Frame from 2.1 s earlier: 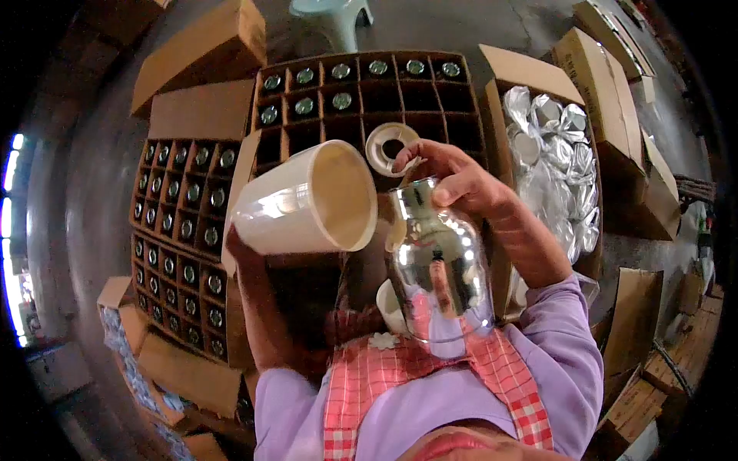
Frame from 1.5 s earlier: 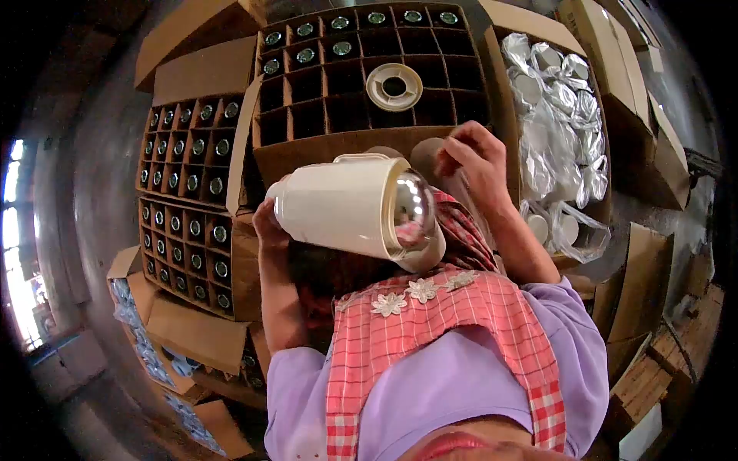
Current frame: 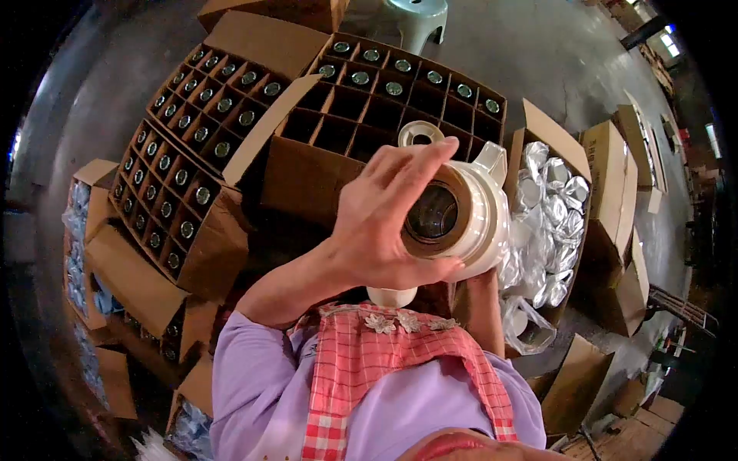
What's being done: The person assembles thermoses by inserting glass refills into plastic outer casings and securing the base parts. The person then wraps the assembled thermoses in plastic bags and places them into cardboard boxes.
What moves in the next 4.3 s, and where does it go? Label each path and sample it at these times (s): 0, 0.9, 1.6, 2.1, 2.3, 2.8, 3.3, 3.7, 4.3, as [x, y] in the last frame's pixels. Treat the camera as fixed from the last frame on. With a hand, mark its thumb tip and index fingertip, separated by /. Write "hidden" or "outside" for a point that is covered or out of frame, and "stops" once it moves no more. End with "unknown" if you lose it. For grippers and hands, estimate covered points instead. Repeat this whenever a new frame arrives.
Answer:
cream plastic thermos casing: [464, 217] [402, 189] [332, 170] [349, 176] [369, 176] [415, 181] [433, 189] [416, 177] [408, 187]
silver glass thermos refill: [431, 212] hidden [353, 159] [383, 162] hidden hidden hidden hidden hidden
round cream thermos base: [421, 138] [421, 138] [422, 142] [452, 130] [459, 149] [478, 163] [487, 181] [491, 173] [497, 185]
left hand: [451, 253]/[448, 146] [326, 176]/[330, 147] [295, 173]/[305, 165] [313, 168]/[325, 160] [320, 171]/[335, 163] [341, 184]/[344, 166] [371, 176]/[371, 158] [353, 170]/[356, 156] [356, 172]/[369, 167]
right hand: [496, 213]/[477, 191] [454, 194]/[433, 178] [422, 163]/[424, 148] [461, 190]/[459, 156] [469, 216]/[469, 177] [487, 164]/[475, 171] [501, 163]/[489, 173] [508, 184]/[499, 174] [506, 205]/[507, 194]

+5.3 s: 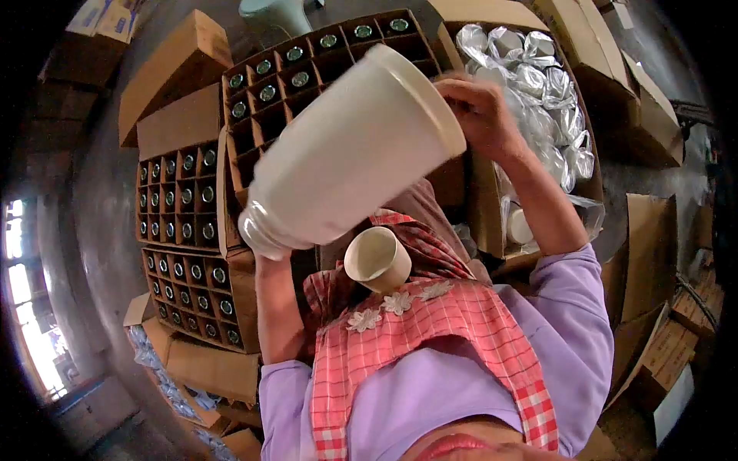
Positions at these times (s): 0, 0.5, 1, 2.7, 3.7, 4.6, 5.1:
cream plastic thermos casing: [346, 156] [363, 163] [400, 183] [347, 195] [347, 222] [356, 220] [368, 215]
round cream thermos base: [421, 98] [444, 100] [469, 110] [296, 138] [308, 179] [338, 173] [354, 161]
cream plastic thermos cup: [377, 259] [377, 259] [377, 259] [395, 247] hidden hidden hidden
clear plastic bag: hidden hidden hidden [513, 249] [445, 147] [358, 87] [350, 137]
left hand: [273, 197]/[279, 182] [285, 204]/[281, 188] [345, 233]/[322, 203] [346, 248]/[340, 230] [334, 148]/[330, 129] [332, 103]/[322, 100] [277, 189]/[270, 182]
right hand: [433, 109]/[424, 95] [434, 105]/[423, 94] [463, 122]/[450, 105] [452, 261]/[445, 220] [460, 126]/[452, 119] [389, 88]/[389, 76] [432, 137]/[417, 125]

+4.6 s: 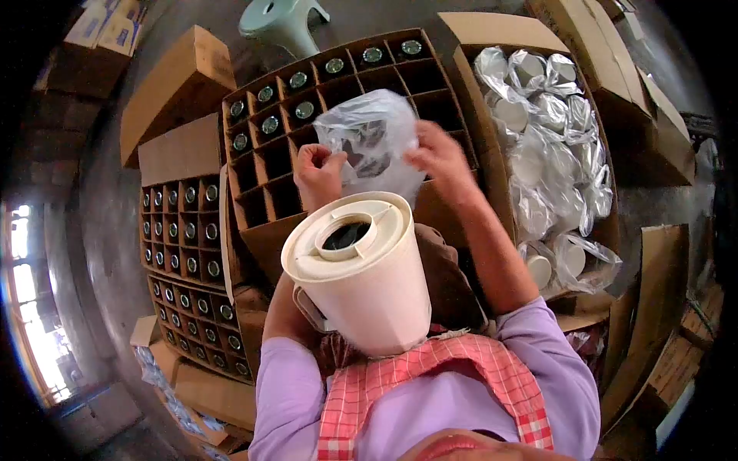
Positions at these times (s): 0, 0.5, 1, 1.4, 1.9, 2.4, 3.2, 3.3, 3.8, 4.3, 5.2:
cream plastic thermos casing: [367, 288] [380, 308] [404, 273] [487, 285] [639, 237] [596, 226] hidden hidden hidden hidden hidden
round cream thermos base: [347, 236] [365, 249] hidden hidden hidden hidden hidden hidden hidden hidden hidden
clear plastic bag: [369, 141] [361, 230] [409, 272] [510, 300] [640, 235] [595, 223] hidden hidden hidden hidden hidden
cream plastic thermos casing: hidden hidden hidden hidden [551, 209] [551, 209] [589, 199] [599, 202] [446, 281] [396, 258] [391, 244]
clear plastic bag: hidden hidden hidden hidden [554, 204] [554, 204] [599, 196] [616, 202] [453, 297] [338, 298] [481, 278]
left hand: [340, 155]/[328, 151] [280, 280]/[272, 273] [388, 401]/[395, 394] [410, 438]/[399, 418] [415, 292]/[420, 268] [421, 268]/[424, 249] [399, 235]/[404, 224] [440, 196]/[446, 189] [414, 233]/[440, 218] [306, 242]/[329, 226] [307, 328]/[281, 264]
right hand: [405, 147]/[405, 128] [456, 228]/[439, 212] [367, 404]/[357, 397] [461, 274]/[459, 264] [617, 253]/[621, 247] [577, 215]/[576, 220] [629, 195]/[629, 189] [643, 197]/[642, 184] [503, 450]/[480, 440] [468, 45]/[441, 45] [411, 149]/[412, 157]

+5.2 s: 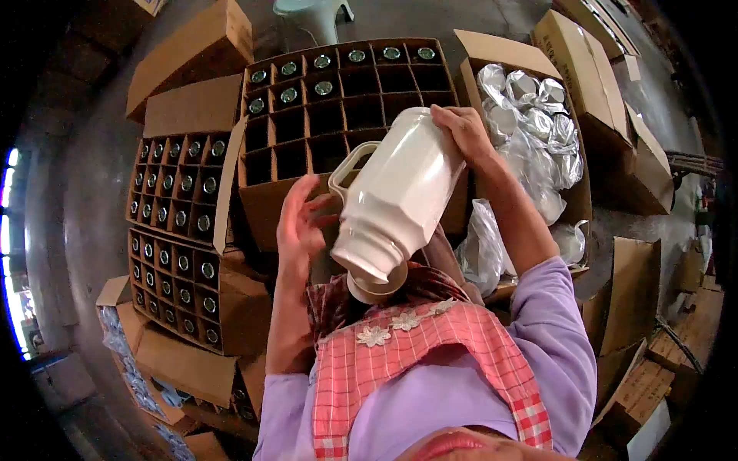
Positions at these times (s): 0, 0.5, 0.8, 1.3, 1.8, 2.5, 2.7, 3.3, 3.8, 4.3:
cream plastic thermos casing: [398, 196] [309, 162] [292, 162] [295, 162] [270, 201] [254, 179] [284, 190] [296, 253] [309, 267] [335, 220]
silver glass thermos refill: [323, 88] [323, 88] [323, 88] [323, 88] [323, 88] [320, 59] [368, 172] [385, 279] [349, 267] hidden
round cream thermos base: hidden [334, 102] [315, 103] [319, 106] [325, 136] stops
cream plastic thermos cup: [377, 284] [377, 284] [377, 284] [377, 284] [377, 284] [377, 284] [377, 284] [384, 269] [391, 254] [375, 259]
left hand: [336, 227]/[312, 178] [239, 211]/[246, 198] [229, 205]/[228, 193] [243, 191]/[242, 185] [228, 233]/[234, 223] [208, 208]/[213, 195] [215, 213]/[230, 194] [231, 252]/[252, 231] [244, 257]/[264, 244] [221, 260]/[216, 211]
right hand: [432, 110]/[429, 120] [371, 130]/[358, 119] [351, 95]/[336, 95] [326, 115]/[329, 108] [325, 105]/[322, 98] [355, 19]/[331, 7] [356, 110]/[328, 97] [340, 187]/[353, 189] [390, 258]/[381, 234] [425, 246]/[430, 174]

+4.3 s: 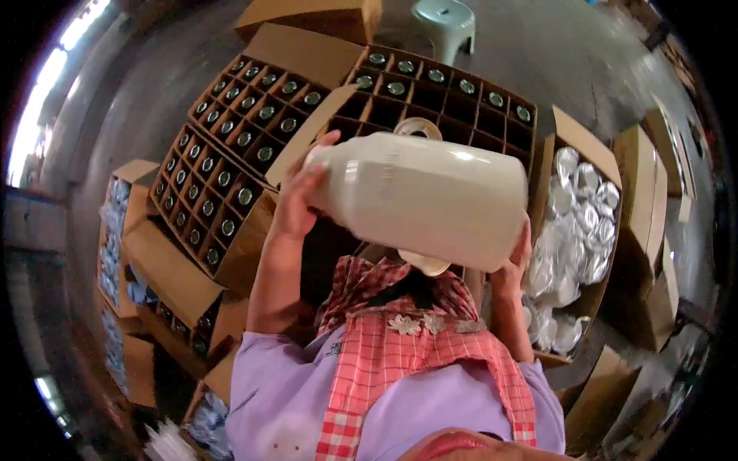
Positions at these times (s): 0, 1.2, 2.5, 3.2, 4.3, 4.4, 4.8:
cream plastic thermos casing: [421, 198] [473, 226] [339, 174] [374, 172] [435, 182] [417, 169] [434, 179]
silver glass thermos refill: hidden [442, 240] [360, 153] hidden hidden hidden hidden
round cream thermos base: [417, 130] [417, 130] [420, 137] [466, 124] [498, 158] [504, 144] [514, 163]
left hand: [327, 170]/[333, 133] [455, 273]/[457, 182] [305, 180]/[317, 176] [322, 175]/[345, 165] [374, 183]/[370, 165] [331, 168]/[345, 162] [356, 172]/[368, 164]
right hand: [491, 248]/[510, 201] [507, 217]/[482, 198] [424, 161]/[423, 147] [483, 174]/[473, 150] [506, 140]/[489, 154] [525, 154]/[504, 147] [531, 162]/[518, 155]

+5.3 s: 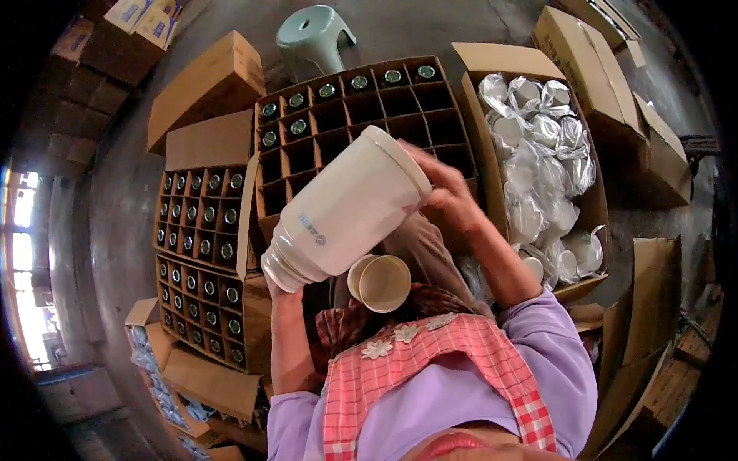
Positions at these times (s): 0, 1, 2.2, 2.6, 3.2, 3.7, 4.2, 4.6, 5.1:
cream plastic thermos casing: [346, 211] [375, 229] [451, 252] [453, 245] [339, 238] [321, 251] [320, 233] [356, 253] [360, 245]
round cream thermos base: [399, 160] [456, 181] [543, 200] [507, 189] [313, 183] [268, 236] [262, 180] [332, 208] [342, 202]
cream plastic thermos cup: [379, 282] [379, 282] hidden [372, 290] [387, 294] [392, 266] [380, 290] [390, 324] hidden
clear plastic bag: [473, 277] [473, 277] [473, 277] [473, 277] [473, 277] [473, 277] [473, 288] [474, 293] [434, 164]
left hand: [285, 260]/[290, 237] [301, 258]/[300, 239] [387, 277]/[378, 243] [359, 301]/[391, 276] [298, 256]/[293, 241] [323, 286]/[306, 266] [298, 260]/[295, 245] [326, 267]/[315, 246] [347, 154]/[366, 157]
right hand: [418, 191]/[405, 154] [435, 176]/[430, 174] [511, 194]/[506, 182] [530, 211]/[519, 201] [434, 284]/[439, 254] [403, 309]/[420, 261] [464, 266]/[463, 241] [474, 272]/[475, 271] [429, 106]/[428, 106]

